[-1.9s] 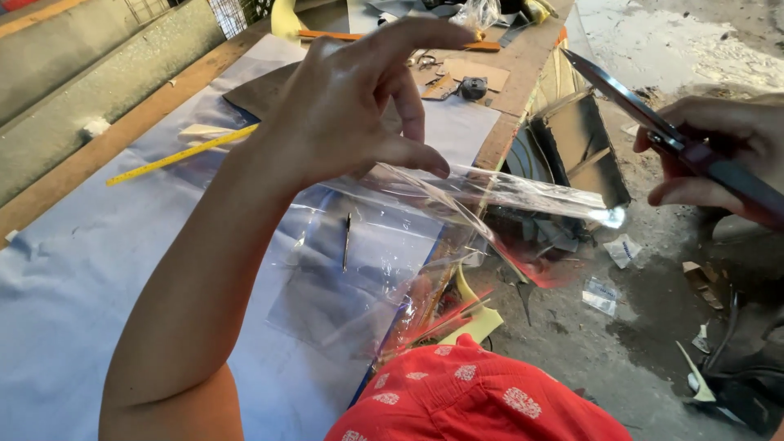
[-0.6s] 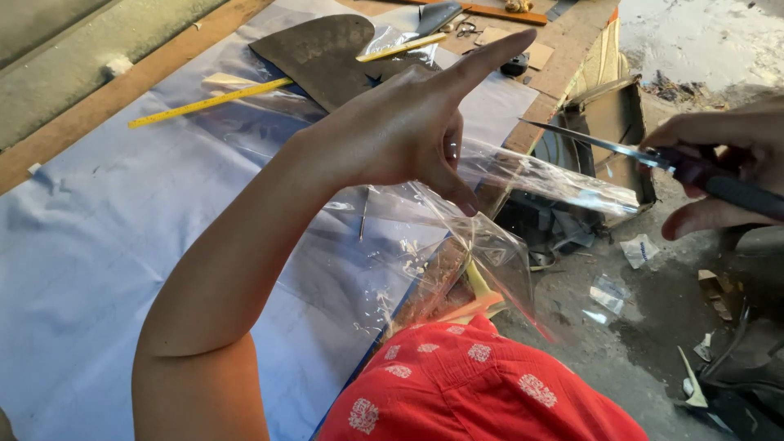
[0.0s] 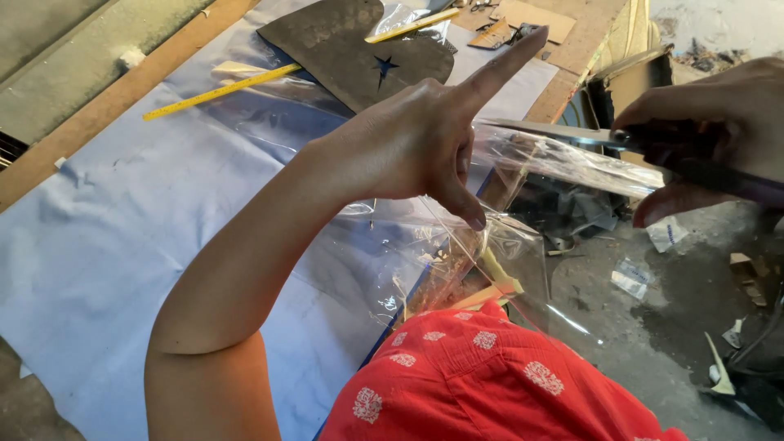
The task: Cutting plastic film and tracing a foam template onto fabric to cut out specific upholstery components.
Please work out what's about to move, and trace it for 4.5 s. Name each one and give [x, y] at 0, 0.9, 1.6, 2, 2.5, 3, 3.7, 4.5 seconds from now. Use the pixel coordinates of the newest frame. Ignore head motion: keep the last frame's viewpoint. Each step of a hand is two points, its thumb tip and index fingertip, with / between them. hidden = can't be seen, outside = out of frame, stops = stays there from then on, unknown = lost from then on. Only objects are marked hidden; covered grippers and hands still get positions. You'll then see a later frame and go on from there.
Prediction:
large dark-handled scissors: [622, 140] [616, 155] [607, 158] [684, 79] [454, 148] [428, 200] [444, 192] [443, 209]
clear plastic film sheet: [459, 239] [455, 245] [453, 252] [432, 227] [373, 245] [348, 241] [356, 226] [380, 253]
left hand: [472, 232]/[535, 33] [480, 244]/[525, 45] [478, 253]/[517, 53] [444, 187]/[406, 22] [344, 227]/[322, 194] [379, 259]/[367, 236] [388, 250]/[378, 225] [358, 255]/[372, 247]
right hand: [642, 230]/[621, 131] [636, 236]/[612, 155] [625, 234]/[604, 155] [598, 163]/[621, 98] [426, 202]/[428, 161] [388, 249]/[398, 208] [393, 231]/[425, 185] [426, 255]/[409, 193]

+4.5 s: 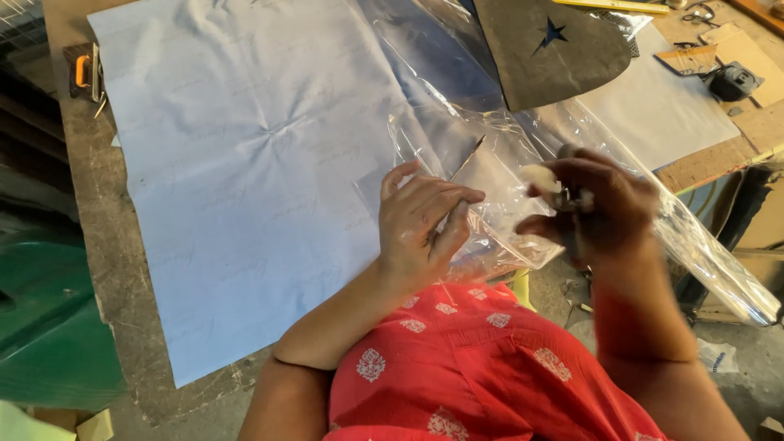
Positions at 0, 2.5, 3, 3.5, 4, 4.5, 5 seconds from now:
large dark-handled scissors: [571, 202] [495, 177] [570, 119] [671, 108] [511, 186] [464, 236] [493, 260]
clear plastic film sheet: [484, 208] [395, 84] [456, 20] [343, 26] [341, 186] [324, 199] [331, 203]
left hand: [463, 198]/[478, 199] [46, 284]/[6, 275] unknown
right hand: [522, 236]/[544, 167] [452, 194]/[487, 155] [539, 114]/[553, 104] [639, 115]/[654, 97] [478, 208]/[500, 176] [441, 239]/[454, 235] [472, 259]/[486, 257]

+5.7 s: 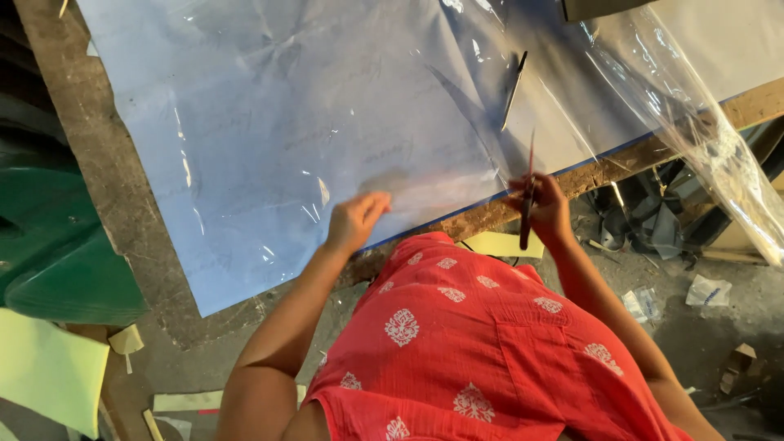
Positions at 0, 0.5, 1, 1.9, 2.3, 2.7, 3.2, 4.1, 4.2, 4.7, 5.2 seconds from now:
large dark-handled scissors: [529, 190] [670, 98] [631, 68] [661, 213] [656, 213] [674, 215] [685, 226] [745, 205] [765, 205] [780, 226] outside
clear plastic film sheet: [355, 153] [409, 71] [412, 71] [464, 101] [474, 91] [486, 100] [489, 112] [503, 90] [526, 99] [542, 119] [556, 130]
left hand: [386, 207]/[389, 204] [374, 22]/[378, 27] [344, 30]/[351, 24] outside outside [472, 4]/[457, 3] [469, 24]/[455, 17] outside outside outside [779, 12]/outside
right hand: [504, 202]/[523, 175] [611, 145]/[633, 83] [569, 84]/[616, 63] [651, 262]/[601, 201] [635, 257]/[604, 194] [635, 254]/[620, 208] [657, 266]/[627, 222] [713, 255]/[681, 203] [742, 262]/[696, 189] [751, 289]/[753, 180] outside/[753, 210]

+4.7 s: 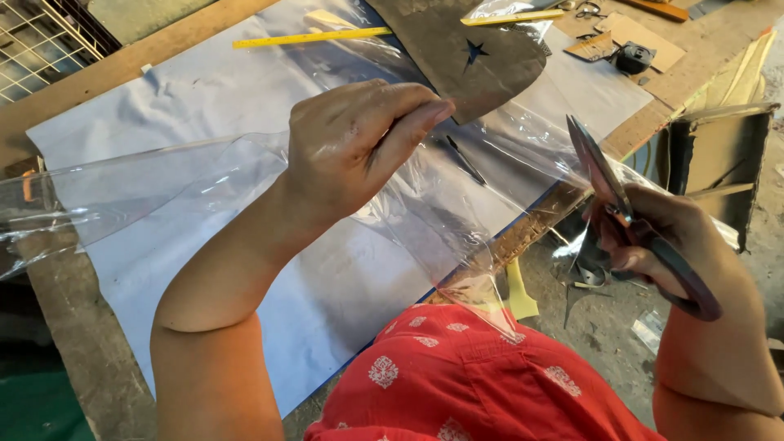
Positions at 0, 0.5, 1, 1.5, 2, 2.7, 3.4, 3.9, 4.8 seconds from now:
large dark-handled scissors: [622, 217] [656, 211] [686, 229] [686, 229] [688, 203] [624, 87] [568, 88] [572, 102] [432, 50]
clear plastic film sheet: [416, 196] [438, 200] [444, 205] [443, 205] [441, 215] [385, 225] [373, 223] [373, 221] [336, 256]
left hand: [439, 112]/[437, 104] [478, 113]/[465, 103] [482, 116]/[475, 108] [477, 130]/[464, 104] [506, 190]/[463, 21] [421, 162]/[272, 21] [391, 171]/[247, 63] [390, 172]/[253, 61] [278, 177]/[48, 245]
right hand: [626, 269]/[595, 192] [650, 183]/[616, 212] [679, 273]/[642, 225] [663, 283]/[651, 233] [675, 259]/[656, 210] [631, 170]/[594, 103] [586, 176]/[544, 93] [574, 177]/[552, 126] [471, 132]/[422, 54]

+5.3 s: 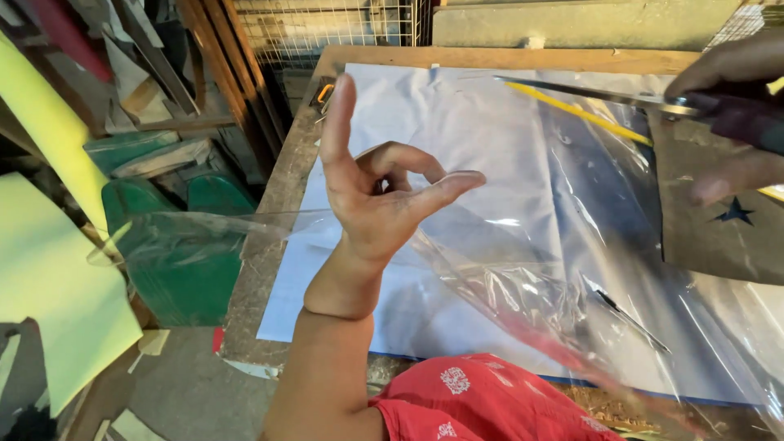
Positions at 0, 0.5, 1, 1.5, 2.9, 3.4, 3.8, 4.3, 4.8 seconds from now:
large dark-handled scissors: [680, 107] outside outside outside outside outside outside outside outside
clear plastic film sheet: [478, 245] [558, 263] [726, 390] outside [693, 394] [689, 392] [705, 387] [725, 361] [755, 360]
left hand: [479, 179]/[350, 92] [667, 271]/outside outside outside outside outside outside outside outside
right hand: [693, 199]/[668, 119] [773, 421]/outside outside outside outside outside outside outside outside

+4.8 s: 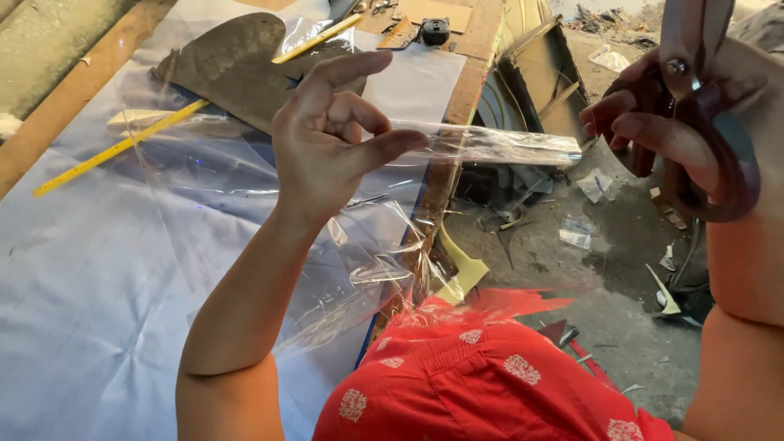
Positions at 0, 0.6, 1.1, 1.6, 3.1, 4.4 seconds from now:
large dark-handled scissors: [680, 74] [633, 17] [515, 13] [402, 113] [475, 174] [454, 255]
clear plastic film sheet: [380, 227] [371, 243] [365, 273] [358, 300] [378, 305] [325, 269]
left hand: [423, 138]/[382, 60] [415, 148]/[366, 69] [391, 136]/[298, 83] [375, 188]/[351, 161] [383, 233]/[380, 222] [255, 353]/[227, 364]
right hand: [620, 114]/[633, 82] [568, 77]/[570, 24] [471, 102]/[475, 43] [368, 174]/[369, 133] [478, 215]/[465, 161] [430, 264]/[444, 227]

